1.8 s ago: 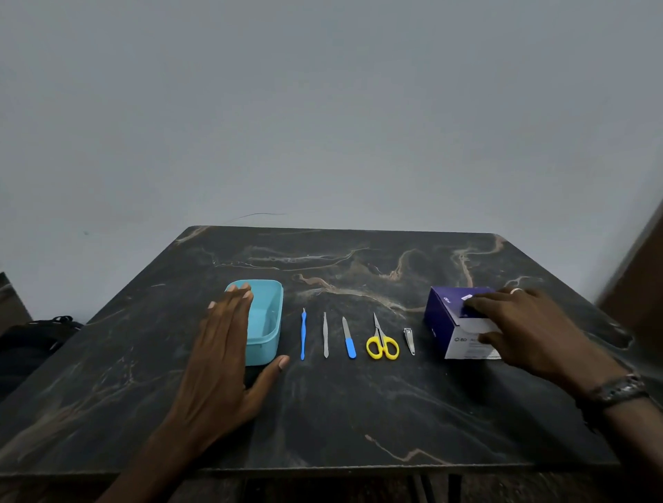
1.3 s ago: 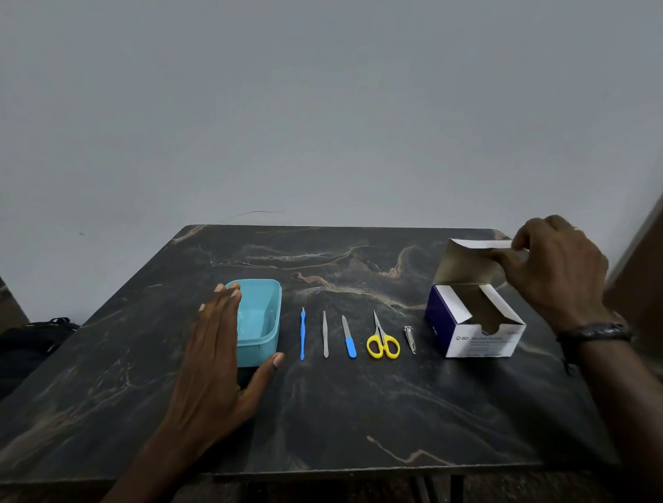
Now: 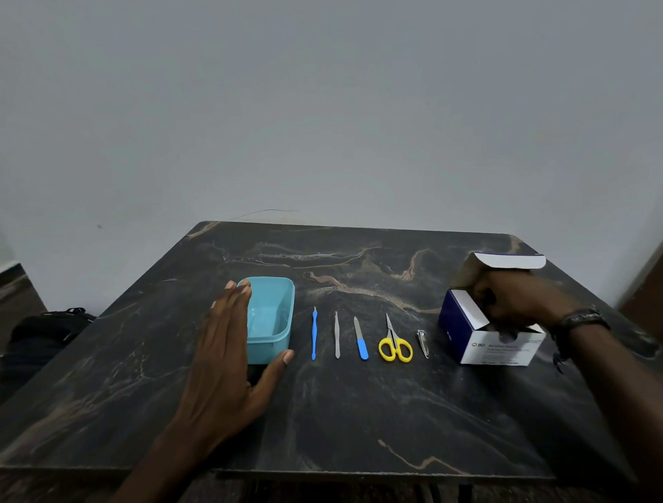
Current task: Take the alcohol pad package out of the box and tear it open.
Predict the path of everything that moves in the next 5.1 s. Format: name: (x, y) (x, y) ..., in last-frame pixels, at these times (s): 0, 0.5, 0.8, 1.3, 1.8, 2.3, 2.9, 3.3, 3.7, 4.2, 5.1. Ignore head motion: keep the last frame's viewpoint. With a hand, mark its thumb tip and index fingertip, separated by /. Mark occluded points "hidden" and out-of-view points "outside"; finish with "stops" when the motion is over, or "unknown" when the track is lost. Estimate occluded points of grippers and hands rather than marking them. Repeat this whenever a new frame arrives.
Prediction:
white alcohol pad packet: hidden (507, 303) (454, 318) (360, 324) (363, 325) (363, 331) stops
left hand: (288, 351)/(247, 288) (288, 350)/(250, 290) (287, 345)/(249, 286) (351, 330)/(343, 299) (356, 328)/(355, 313) (352, 332)/(355, 323) (354, 332)/(357, 324) (350, 329)/(351, 319) (352, 333)/(354, 320) stops
right hand: (501, 313)/(487, 316) (511, 297)/(507, 301) (453, 308)/(454, 307) (370, 318)/(370, 321) (372, 320)/(372, 322) (382, 322)/(371, 325) (379, 334)/(380, 328) (375, 335)/(374, 331) (373, 335)/(367, 336) (373, 337)/(365, 342) (383, 318)/(369, 336)

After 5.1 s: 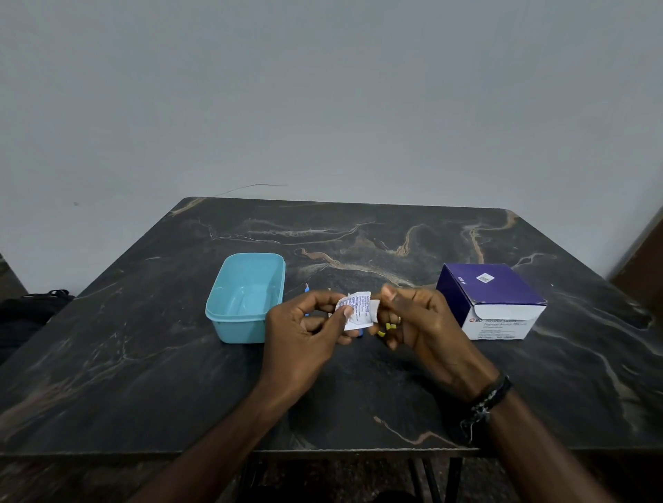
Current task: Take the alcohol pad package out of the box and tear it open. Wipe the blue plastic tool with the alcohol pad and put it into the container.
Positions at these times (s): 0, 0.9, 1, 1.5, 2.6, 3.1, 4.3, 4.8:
white alcohol pad packet: (357, 310) (356, 307) (357, 304) (404, 261) (407, 267) stops
small white alcohol pad: hidden hidden hidden hidden (384, 243) (367, 279) (371, 274) (393, 256)
blue plastic cuticle tool: (307, 289) (307, 289) (307, 289) (307, 289) (307, 289) (307, 289) (383, 260) (372, 278)
left hand: (350, 309)/(349, 298) (349, 306)/(345, 302) (347, 306)/(344, 303) (351, 309)/(351, 322) (326, 315)/(323, 328) (304, 323)/(304, 322) (373, 285)/(380, 283) (370, 292)/(371, 287)
right hand: (379, 294)/(365, 313) (359, 304)/(355, 309) (364, 297)/(358, 308) (405, 250)/(410, 255) (384, 246)/(389, 232) (375, 281)/(371, 271) (376, 275)/(371, 270) (394, 258)/(394, 254)

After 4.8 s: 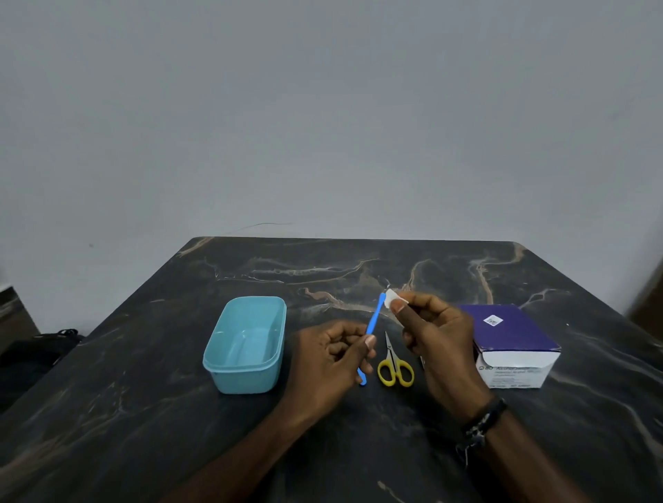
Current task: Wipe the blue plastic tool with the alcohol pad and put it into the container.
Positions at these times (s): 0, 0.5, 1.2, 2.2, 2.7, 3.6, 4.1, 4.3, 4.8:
small white alcohol pad: (394, 300) (387, 296) (388, 305) (392, 307) (393, 306) (379, 316) (386, 308) (392, 308) (365, 343)
blue plastic cuticle tool: (372, 325) (369, 324) (375, 335) (376, 335) (376, 336) (373, 333) (372, 332) (375, 333) (332, 311)
left hand: (371, 339)/(372, 334) (370, 336)/(372, 333) (377, 344)/(381, 342) (374, 347)/(379, 344) (375, 347)/(380, 346) (370, 340)/(378, 348) (373, 341)/(380, 344) (374, 343)/(376, 348) (331, 304)/(335, 326)
right hand: (395, 302)/(395, 298) (397, 315)/(383, 293) (390, 305)/(375, 309) (393, 305)/(377, 309) (394, 304)/(379, 308) (384, 307)/(367, 314) (387, 306)/(372, 310) (392, 304)/(376, 311) (363, 336)/(351, 347)

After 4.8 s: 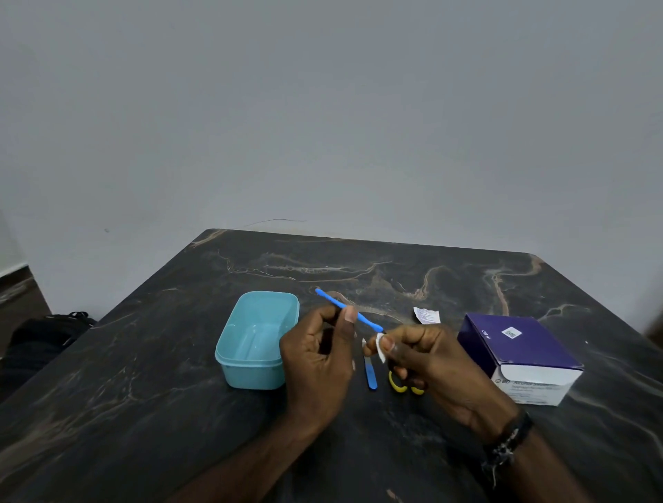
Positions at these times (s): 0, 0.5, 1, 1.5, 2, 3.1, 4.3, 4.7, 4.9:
small white alcohol pad: (381, 346) (378, 341) (380, 348) (376, 368) (374, 366) (377, 355) (381, 335) (394, 319) (398, 313)
blue plastic cuticle tool: (351, 312) (363, 325) (365, 326) (369, 333) (370, 332) (371, 330) (381, 318) (398, 306) (401, 305)
left hand: (350, 305)/(352, 328) (359, 314)/(365, 332) (363, 317)/(367, 336) (367, 321)/(371, 340) (369, 321)/(371, 337) (367, 320)/(374, 333) (365, 314)/(376, 337) (388, 337)/(393, 343) (386, 336)/(393, 348)
right hand: (380, 340)/(366, 350) (381, 338)/(367, 349) (378, 340)/(372, 348) (370, 359)/(368, 373) (370, 357)/(363, 368) (381, 341)/(365, 354) (375, 339)/(367, 354) (390, 326)/(374, 330) (396, 319)/(376, 323)

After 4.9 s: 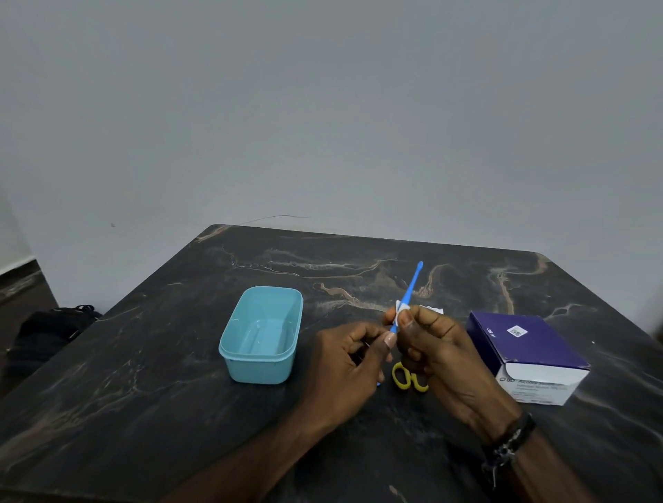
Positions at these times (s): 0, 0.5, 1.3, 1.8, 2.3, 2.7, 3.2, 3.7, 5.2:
small white alcohol pad: (402, 309) (397, 316) (397, 315) (410, 306) (410, 307) (413, 303) (421, 300) (436, 295) (377, 360)
blue plastic cuticle tool: (405, 302) (402, 307) (401, 310) (405, 317) (406, 316) (404, 323) (405, 328) (401, 326) (374, 349)
left hand: (390, 332)/(397, 345) (390, 335)/(392, 343) (392, 338)/(394, 349) (393, 342)/(397, 355) (399, 342)/(405, 339) (396, 341)/(403, 347) (398, 344)/(404, 348) (387, 335)/(389, 345) (365, 313)/(371, 328)
right hand: (400, 315)/(380, 319) (397, 319)/(381, 321) (394, 323)/(380, 326) (406, 314)/(390, 314) (408, 314)/(390, 315) (407, 309)/(393, 311) (417, 307)/(401, 306) (430, 301)/(416, 297) (373, 365)/(369, 376)

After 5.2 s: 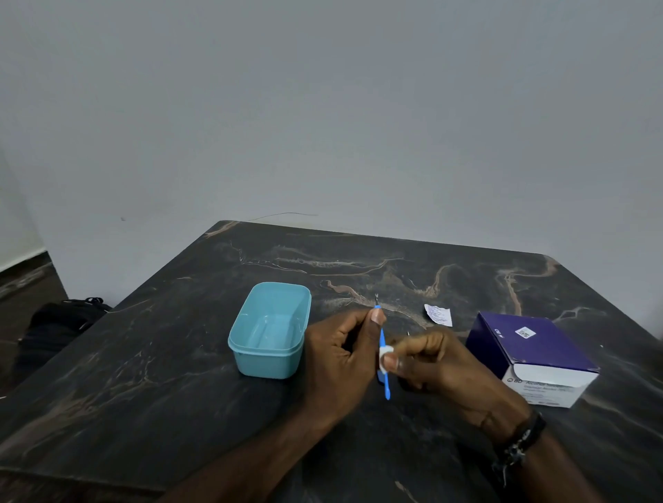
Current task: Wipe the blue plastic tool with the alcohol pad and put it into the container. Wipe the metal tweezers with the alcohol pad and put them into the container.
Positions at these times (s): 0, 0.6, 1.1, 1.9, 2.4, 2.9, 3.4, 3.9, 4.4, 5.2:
small white alcohol pad: (385, 357) (383, 366) (377, 400) (389, 354) (394, 332) (413, 306) (416, 305) (423, 302) (418, 307) (418, 309)
blue plastic cuticle tool: (382, 346) (380, 347) (378, 342) (290, 329) (294, 330) stops
metal tweezers: hidden hidden hidden (359, 353) (359, 353) (376, 334) (391, 316) (406, 299) (403, 305) (411, 316)
left hand: (374, 310)/(380, 325) (372, 309)/(372, 330) (371, 298)/(383, 310) (291, 298)/(281, 297) (293, 309)/(283, 298) (370, 318)/(376, 307) (357, 355)/(357, 333) (402, 310)/(400, 312) (398, 327)/(397, 314) (405, 335)/(406, 326)
right hand: (381, 362)/(377, 372) (381, 373)/(375, 378) (371, 401)/(369, 405) (385, 357)/(382, 373) (397, 335)/(376, 336) (413, 311)/(409, 302) (422, 307)/(412, 305) (429, 306)/(420, 302) (425, 308)/(416, 306) (422, 308)/(412, 306)

